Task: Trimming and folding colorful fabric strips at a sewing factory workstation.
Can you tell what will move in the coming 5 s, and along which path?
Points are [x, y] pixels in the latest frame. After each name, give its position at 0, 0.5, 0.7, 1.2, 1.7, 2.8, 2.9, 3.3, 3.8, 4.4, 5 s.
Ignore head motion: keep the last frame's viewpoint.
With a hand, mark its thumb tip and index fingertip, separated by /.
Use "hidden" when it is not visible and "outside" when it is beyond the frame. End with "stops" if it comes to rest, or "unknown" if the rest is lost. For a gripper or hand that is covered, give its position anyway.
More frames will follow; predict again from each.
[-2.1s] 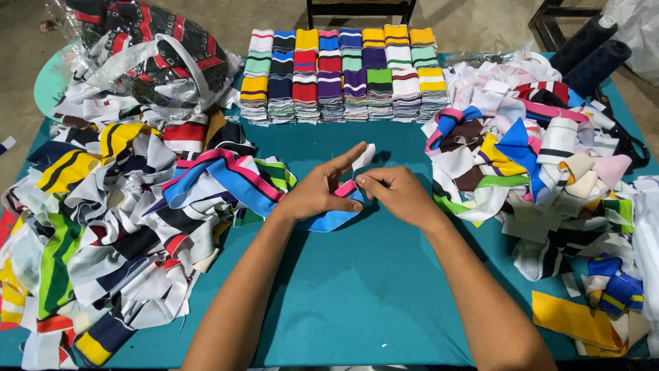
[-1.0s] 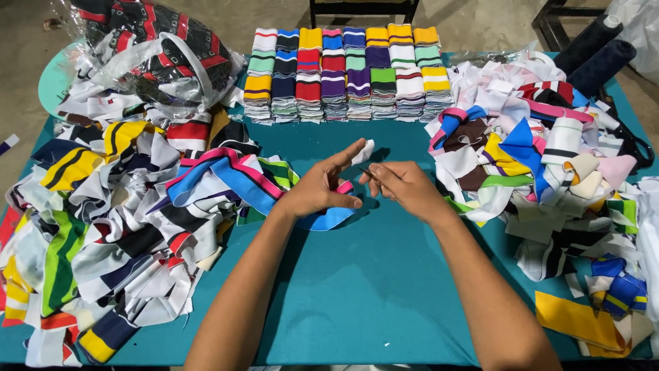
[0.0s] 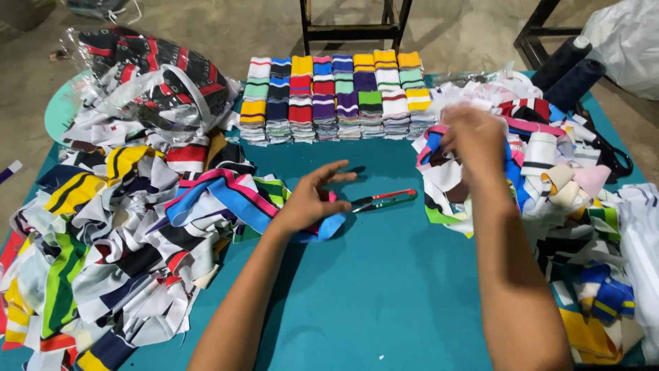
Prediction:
blue fabric strip with pink and black stripes: [264, 209] [269, 200] [350, 171] [311, 185] [334, 194] [345, 191] [344, 193] [335, 195] [320, 201] [330, 185] [316, 197]
left hand: [349, 212]/[349, 163] [373, 176]/[373, 145] [359, 185]/[353, 147] [301, 194]/[287, 202] [330, 198]/[346, 150] [339, 206]/[334, 219] [335, 197]/[333, 213] [323, 215]/[323, 214] [328, 186]/[320, 185] [334, 194]/[337, 191] [317, 151]/[309, 168]
right hand: [447, 116]/[447, 114] [345, 192]/[338, 192] [364, 170]/[364, 169] [411, 150]/[415, 160] [347, 208]/[327, 199] [358, 185]/[354, 187] [353, 186]/[350, 189] [352, 190]/[348, 190] [316, 214]/[314, 220] [338, 143]/[325, 140] [315, 206]/[316, 213]

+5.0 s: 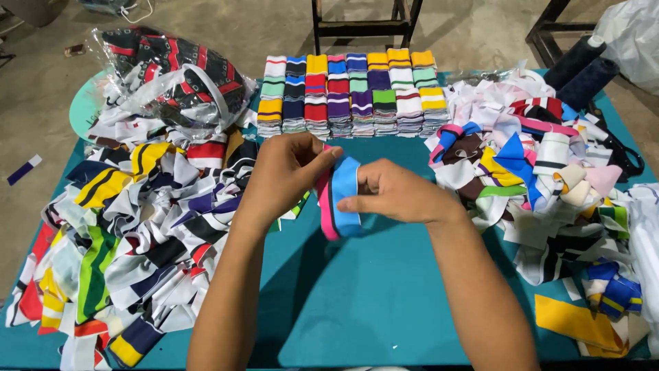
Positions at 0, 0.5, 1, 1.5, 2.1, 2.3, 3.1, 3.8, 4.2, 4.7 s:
blue fabric strip with pink and black stripes: [338, 196] [356, 185] [350, 197] [355, 171] [313, 195] [306, 217] [303, 220] [304, 219] [328, 225] [330, 205]
left hand: [339, 151]/[331, 167] [361, 194]/[356, 173] [352, 167]/[349, 182] [362, 196]/[359, 186] [402, 226]/[400, 213] [465, 292]/[447, 286] [498, 346]/[476, 327] [493, 351]/[469, 329] [360, 194]/[359, 169] [333, 216]/[328, 212]
right hand: [337, 204]/[337, 210] [360, 152]/[353, 155] [373, 139]/[359, 140] [383, 128]/[373, 135] [326, 171]/[325, 158] [302, 187]/[309, 191] [296, 183]/[302, 187] [295, 181]/[301, 184] [330, 197]/[321, 206] [350, 170]/[347, 181]

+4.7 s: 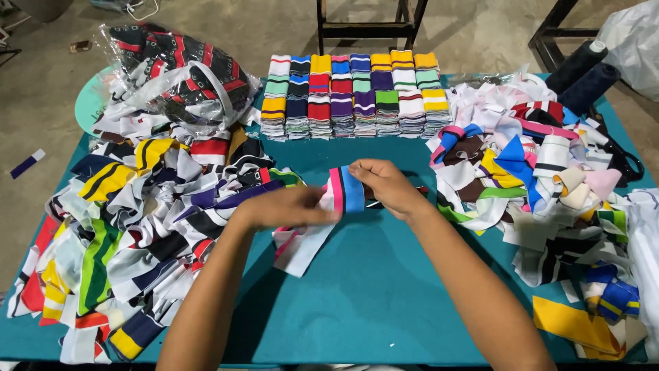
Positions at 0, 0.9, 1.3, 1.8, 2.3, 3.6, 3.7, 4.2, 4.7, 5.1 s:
blue fabric strip with pink and black stripes: [332, 204] [334, 215] [336, 215] [338, 216] stops
left hand: [334, 215]/[329, 211] [345, 184]/[344, 183] [345, 181]/[347, 180] [346, 181]/[345, 183] [344, 172]/[343, 183] [345, 173]/[344, 186] [344, 173]/[343, 186] [346, 172]/[345, 184] [347, 177]/[348, 180] [345, 182]/[345, 181]

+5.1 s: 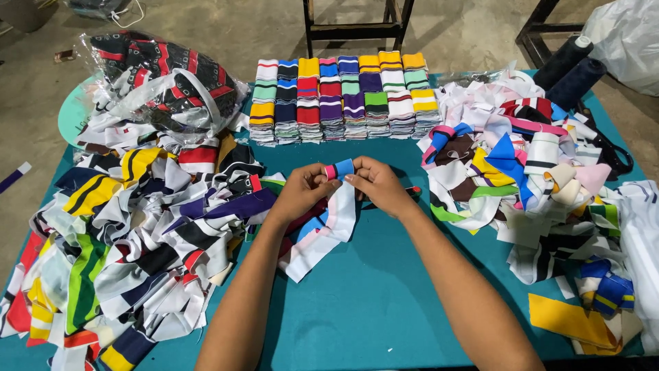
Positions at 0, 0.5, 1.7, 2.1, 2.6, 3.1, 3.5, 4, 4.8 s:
blue fabric strip with pink and black stripes: [334, 213] [331, 213] [331, 213] [333, 213] [328, 211] [327, 213] [341, 184] [356, 179] [339, 209]
left hand: [336, 184]/[336, 182] [325, 176]/[337, 176] [334, 171]/[337, 179] [338, 179]/[336, 181] [324, 176]/[337, 171] [337, 180]/[337, 167] [347, 199]/[349, 192] [301, 243]/[296, 217] [341, 175]/[337, 179]
right hand: [348, 177]/[343, 175] [352, 180]/[343, 176] [344, 180]/[341, 184] [344, 177]/[341, 178] [354, 176]/[340, 170] [348, 172]/[342, 163] [401, 130]/[401, 125] [453, 111]/[456, 109] [353, 164]/[350, 159]

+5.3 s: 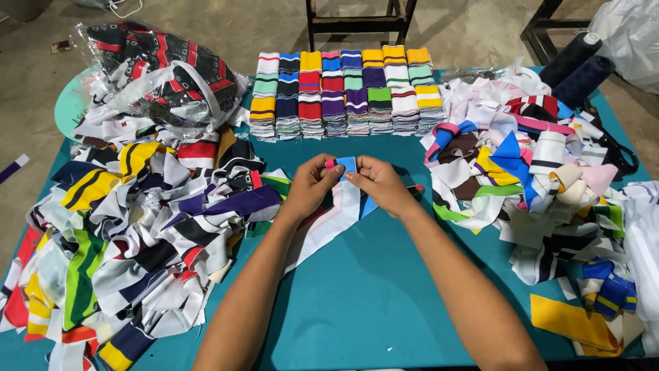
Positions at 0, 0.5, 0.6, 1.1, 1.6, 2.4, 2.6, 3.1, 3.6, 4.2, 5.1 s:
blue fabric strip with pink and black stripes: [339, 206] [342, 205] [342, 204] [342, 206] [341, 205] [338, 207] [339, 207] [339, 207] [341, 206] [338, 207] [329, 196]
left hand: [341, 168]/[343, 169] [341, 177]/[343, 168] [340, 174]/[344, 166] [344, 167]/[344, 157] [334, 157]/[340, 159] [339, 170]/[340, 165] [332, 172]/[338, 167] [344, 174]/[344, 163] [338, 168]/[341, 165] [327, 163]/[339, 163] [341, 148]/[339, 151]
right hand: [344, 172]/[342, 173] [350, 169]/[346, 166] [351, 170]/[348, 167] [357, 158]/[345, 148] [341, 168]/[336, 167] [347, 171]/[342, 165] [352, 170]/[343, 165] [357, 161]/[346, 152] [351, 161]/[344, 161] [361, 165]/[346, 159] [334, 165]/[328, 159]

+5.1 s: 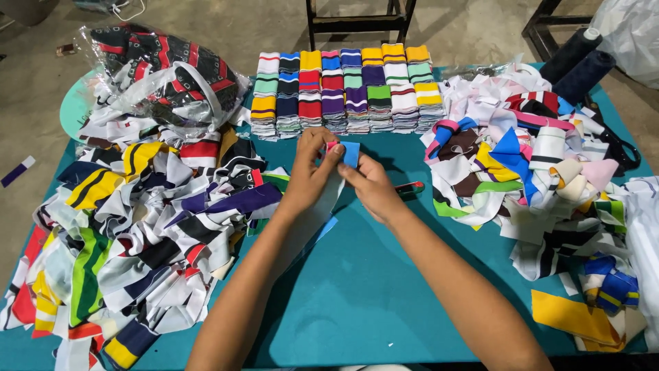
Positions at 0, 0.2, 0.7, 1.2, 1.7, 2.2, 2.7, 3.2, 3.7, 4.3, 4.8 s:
blue fabric strip with pink and black stripes: [329, 194] [323, 199] [294, 198] [324, 226] [325, 223] [326, 222] [326, 221] [328, 222] [336, 226] [343, 221] [344, 223]
left hand: [341, 145]/[340, 148] [326, 133]/[329, 137] [236, 114]/[240, 115] [305, 133]/[305, 129] [334, 160]/[333, 152] [336, 164]/[338, 155] [337, 158]/[333, 145] [335, 158]/[333, 149] [319, 154]/[332, 151] [331, 149]/[335, 147] [337, 153]/[334, 145]
right hand: [335, 162]/[329, 157] [320, 188]/[313, 184] [341, 284]/[339, 290] [349, 184]/[353, 176] [334, 159]/[328, 151] [350, 154]/[337, 150] [347, 154]/[342, 149] [338, 159]/[330, 155] [347, 160]/[334, 153] [343, 144]/[338, 147] [340, 149]/[332, 144]

